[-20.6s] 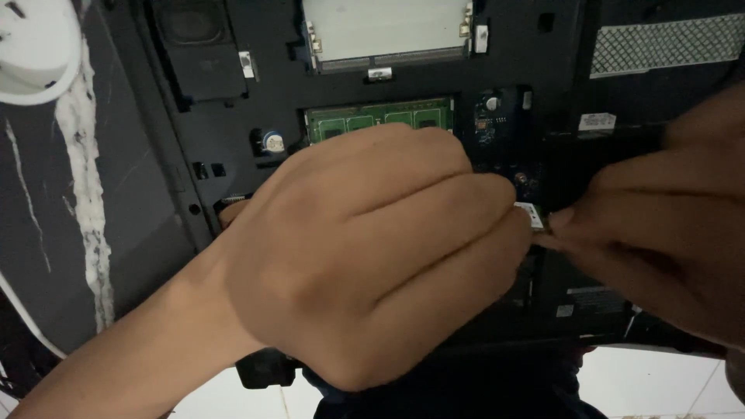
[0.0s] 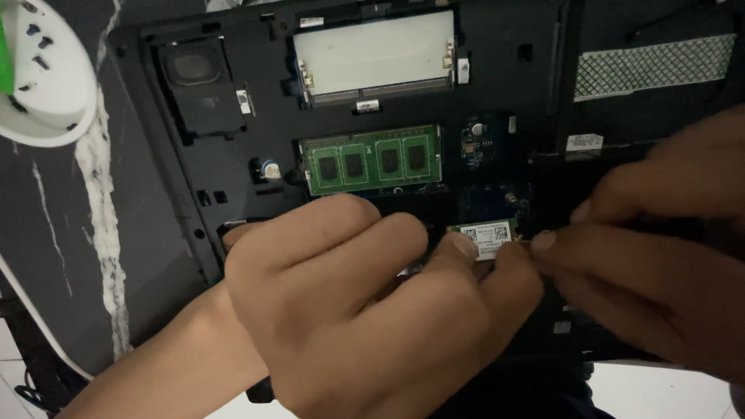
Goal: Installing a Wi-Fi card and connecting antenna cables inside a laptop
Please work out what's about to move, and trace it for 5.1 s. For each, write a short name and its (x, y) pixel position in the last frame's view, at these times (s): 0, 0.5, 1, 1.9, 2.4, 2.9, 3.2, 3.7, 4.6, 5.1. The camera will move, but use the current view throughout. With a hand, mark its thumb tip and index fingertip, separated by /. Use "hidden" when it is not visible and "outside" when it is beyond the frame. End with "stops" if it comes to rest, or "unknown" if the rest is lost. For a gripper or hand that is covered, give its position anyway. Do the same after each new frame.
small Wi-Fi card with white label: (485, 240) (485, 232) (484, 232) (485, 229) (488, 224) (490, 232) (489, 230) (477, 224) (476, 215) (495, 218)
thin light-colored antenna cable: hidden hidden hidden (560, 256) (567, 255) (552, 258) (548, 256) (548, 254) (542, 249) hidden
left hand: (525, 217)/(459, 283) (522, 260)/(529, 272) (511, 286)/(517, 296) (533, 294)/(528, 306) (535, 293)/(529, 307) (573, 319)/(556, 327) (557, 313)/(537, 324) (469, 257)/(479, 298) (473, 242)/(474, 290) (473, 212)/(469, 269)

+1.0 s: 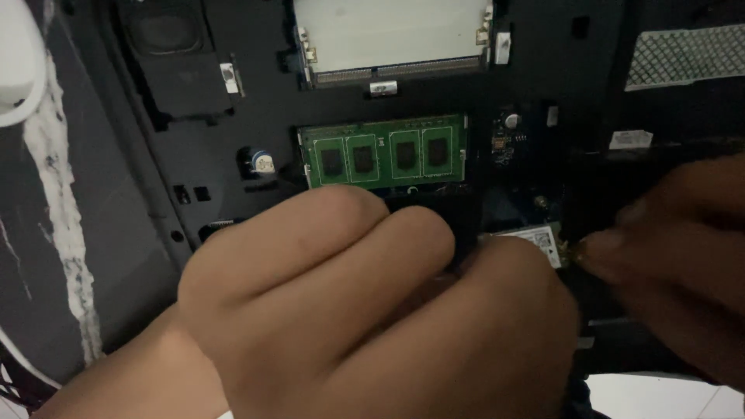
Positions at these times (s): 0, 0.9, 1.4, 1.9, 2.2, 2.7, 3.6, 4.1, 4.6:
small Wi-Fi card with white label: (527, 244) (527, 240) (532, 236) (531, 243) (533, 242) (529, 239) (531, 230) (563, 236) hidden
thin light-colored antenna cable: hidden (582, 261) (578, 255) (575, 263) (570, 261) (569, 258) (566, 254) hidden hidden
left hand: (566, 313)/(563, 319) (594, 324)/(574, 329) (600, 325)/(575, 331) (647, 358)/(605, 354) (632, 353)/(584, 351) (531, 284)/(522, 322) (540, 268)/(519, 314) (546, 232)/(516, 291) (553, 246)/(519, 297)

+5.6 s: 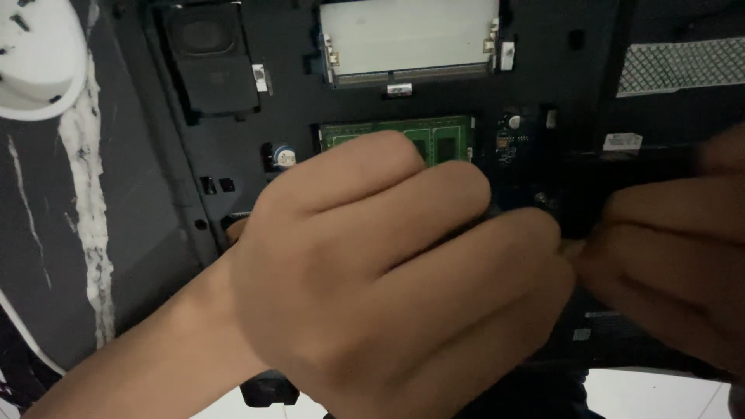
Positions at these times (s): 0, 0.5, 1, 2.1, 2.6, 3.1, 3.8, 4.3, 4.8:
small Wi-Fi card with white label: hidden hidden hidden hidden (550, 243) (539, 222) (527, 219) (529, 214) (531, 211)
thin light-colored antenna cable: hidden hidden hidden (570, 242) (594, 242) stops
left hand: (547, 218)/(505, 272) (564, 235)/(512, 284) (549, 238)/(491, 291) (563, 265)/(513, 278) (549, 252)/(503, 268) (435, 183)/(472, 194) (466, 173)/(457, 198) (473, 171)/(451, 200) (480, 171)/(455, 193)

